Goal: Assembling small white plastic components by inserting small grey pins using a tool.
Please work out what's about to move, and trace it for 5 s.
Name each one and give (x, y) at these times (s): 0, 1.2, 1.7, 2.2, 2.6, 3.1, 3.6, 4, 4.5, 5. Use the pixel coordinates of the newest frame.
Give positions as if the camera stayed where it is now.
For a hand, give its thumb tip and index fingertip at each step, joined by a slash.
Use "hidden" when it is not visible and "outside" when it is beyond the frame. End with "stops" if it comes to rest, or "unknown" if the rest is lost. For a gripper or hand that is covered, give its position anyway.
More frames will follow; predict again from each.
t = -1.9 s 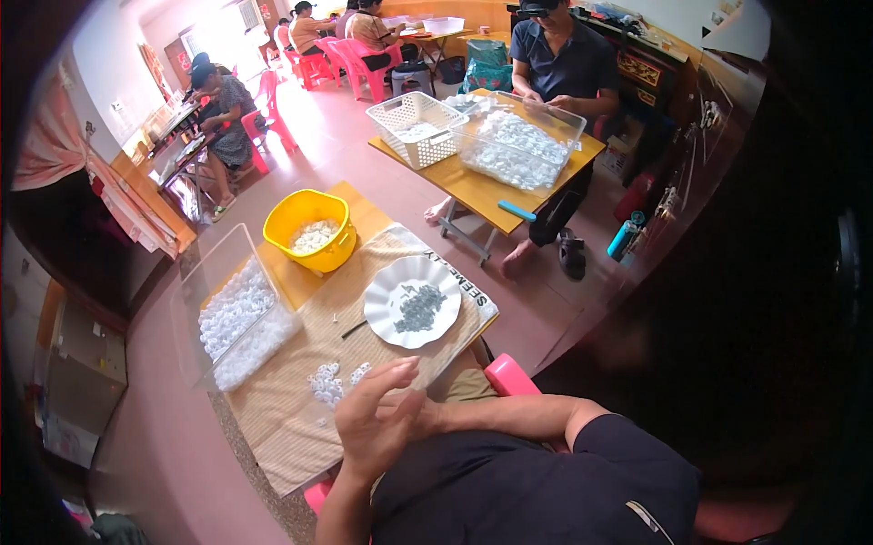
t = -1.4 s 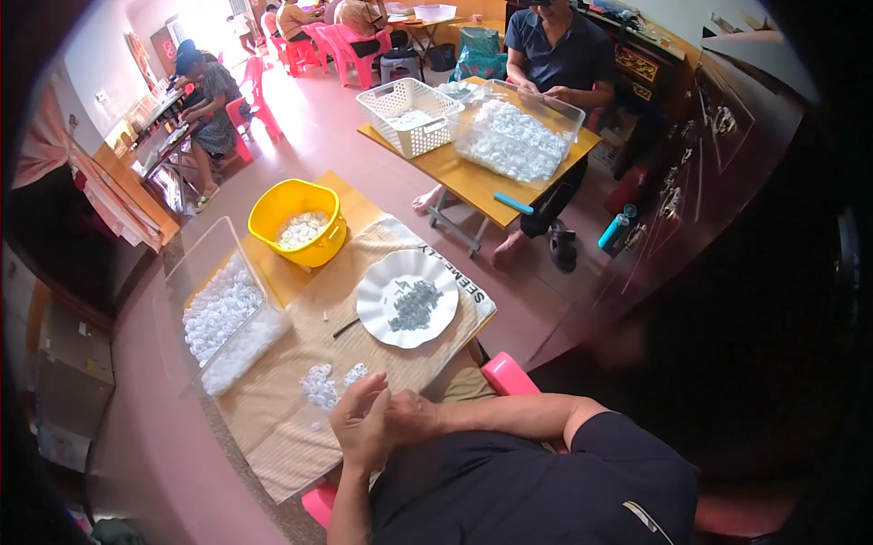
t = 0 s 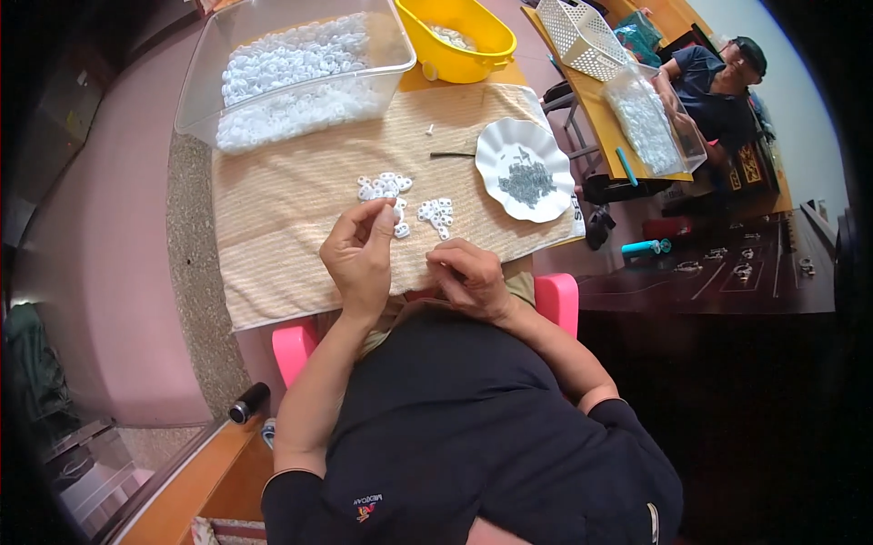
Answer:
small white plastic component: (393, 203) (369, 195) (370, 193) (370, 193) (370, 193) (372, 191) (374, 191) (377, 193) (386, 194) (400, 202)
left hand: (384, 211)/(385, 200) (364, 199)/(363, 192) (364, 199)/(363, 191) unknown
right hand: (437, 266)/(434, 257) (449, 218)/(450, 211) (422, 184)/(422, 179) (416, 189)/(417, 185) (412, 188)/(414, 183) (412, 195)/(414, 188) (414, 184)/(415, 180) (412, 182)/(411, 180) (410, 186)/(407, 182) (414, 217)/(404, 207)

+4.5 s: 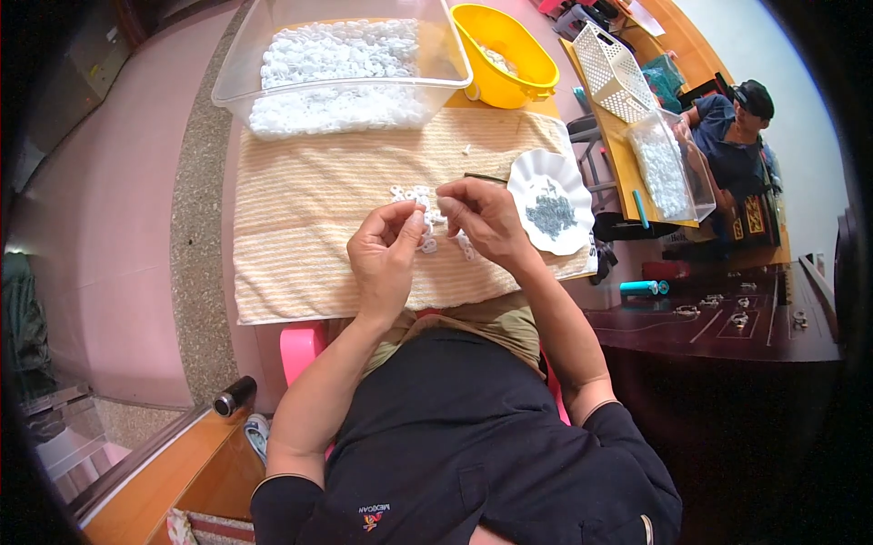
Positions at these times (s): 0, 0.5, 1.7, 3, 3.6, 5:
small white plastic component: (420, 207) (434, 218) (444, 231) (457, 240) stops
left hand: (416, 214)/(416, 204) (432, 226)/(430, 217) (441, 239)/(440, 230) (450, 242)/(450, 234) (453, 247)/(454, 236) (455, 248)/(456, 240)
right hand: (443, 203)/(440, 199) (445, 235)/(437, 223) (542, 186)/(534, 184) (475, 236)/(470, 234) (468, 242)/(461, 242) (466, 244)/(460, 243)

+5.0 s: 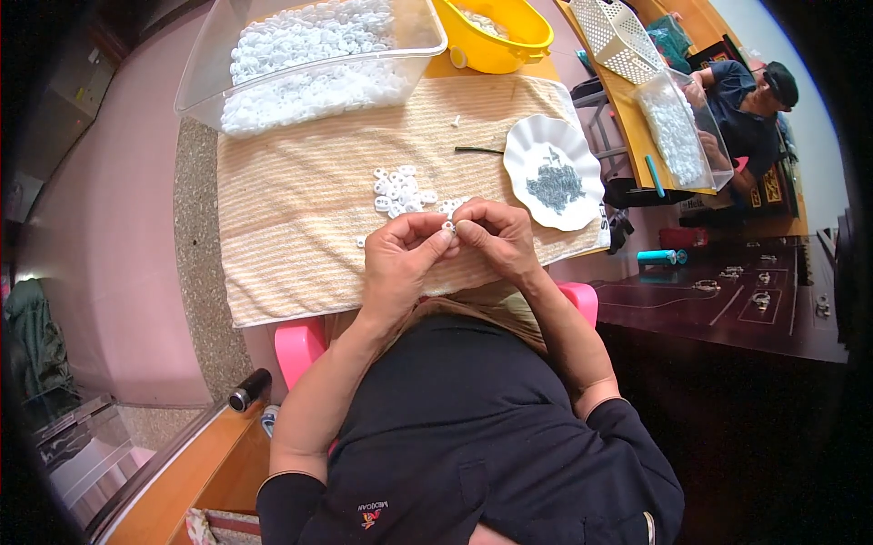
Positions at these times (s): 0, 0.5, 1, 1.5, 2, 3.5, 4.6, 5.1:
small white plastic component: (447, 226) (449, 228) (451, 226) (440, 220) (401, 197) (412, 203) (434, 217) (436, 216)
left hand: (447, 231)/(448, 222) (448, 234)/(450, 225) (448, 232)/(450, 224) (439, 226)/(439, 214) (397, 201)/(395, 190) (410, 209)/(410, 199) (429, 222)/(430, 211) (432, 224)/(432, 213)
right hand: (460, 225)/(454, 224) (458, 226)/(453, 231) (461, 224)/(456, 230) (472, 218)/(463, 211) (470, 211)/(468, 203) (449, 214)/(445, 192) (455, 221)/(445, 196) (455, 221)/(446, 197)

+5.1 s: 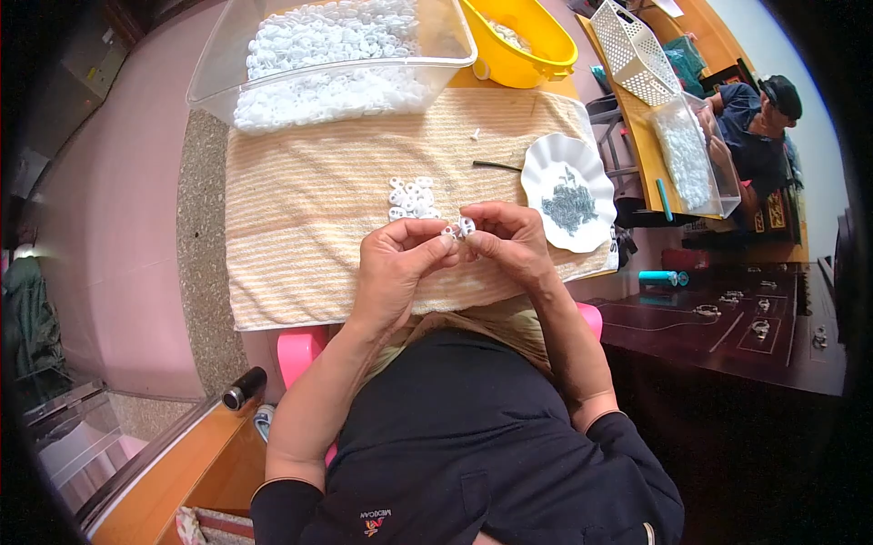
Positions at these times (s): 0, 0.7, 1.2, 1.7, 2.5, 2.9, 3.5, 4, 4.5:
small white plastic component: (450, 232) (451, 234) (450, 235) (454, 236) (454, 240) (456, 239) (461, 239) (461, 245) (462, 250)
round white plastic cap with holes: (467, 226) (464, 228) (464, 228) (460, 232) (459, 236) (461, 237) (464, 238) (462, 244) (463, 249)
left hand: (446, 239)/(447, 227) (448, 240)/(449, 228) (448, 241)/(449, 228) (449, 242)/(450, 230) (451, 243)/(451, 234) (450, 244)/(449, 235) (450, 243)/(452, 232) (454, 243)/(448, 246) (457, 252)/(448, 254)
right hand: (468, 237)/(460, 212) (470, 239)/(461, 212) (469, 239)/(460, 213) (467, 243)/(455, 220) (464, 247)/(451, 227) (466, 247)/(453, 227) (469, 249)/(456, 227) (467, 256)/(455, 237) (467, 261)/(454, 241)

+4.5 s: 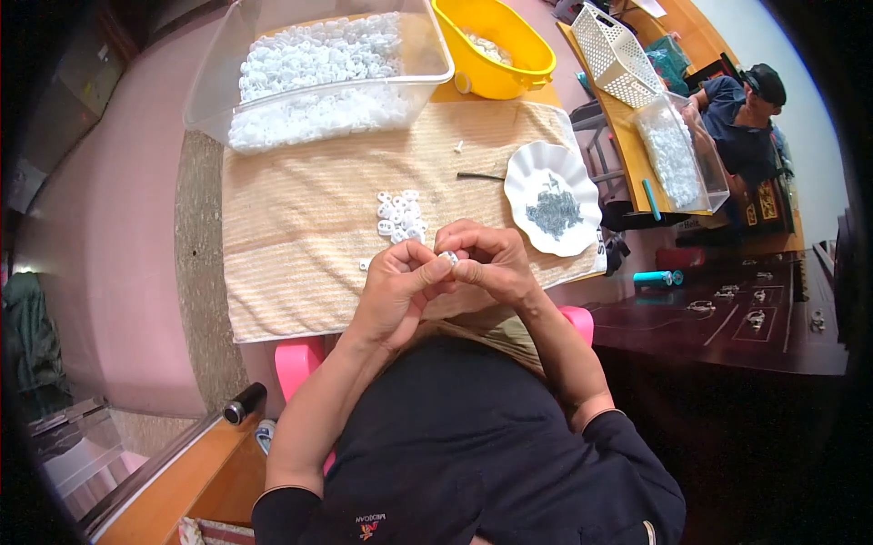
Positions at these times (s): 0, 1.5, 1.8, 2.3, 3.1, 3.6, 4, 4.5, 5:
small white plastic component: (449, 259) (575, 59) hidden hidden hidden hidden hidden hidden hidden
round white plastic cap with holes: (450, 258) (575, 58) hidden hidden hidden hidden hidden hidden hidden
left hand: (444, 261)/(436, 263) (452, 264)/(444, 264) (450, 260)/(442, 262) (446, 255)/(439, 259) (389, 222)/(379, 228) (398, 223)/(388, 228) (401, 226)/(391, 230) (402, 228)/(394, 229) (413, 229)/(404, 235)
right hand: (455, 269)/(442, 250) (575, 66)/(583, 52) (529, 73)/(530, 56) (484, 183)/(484, 170) (461, 236)/(458, 227) (462, 236)/(465, 227) (465, 238)/(468, 228) stops

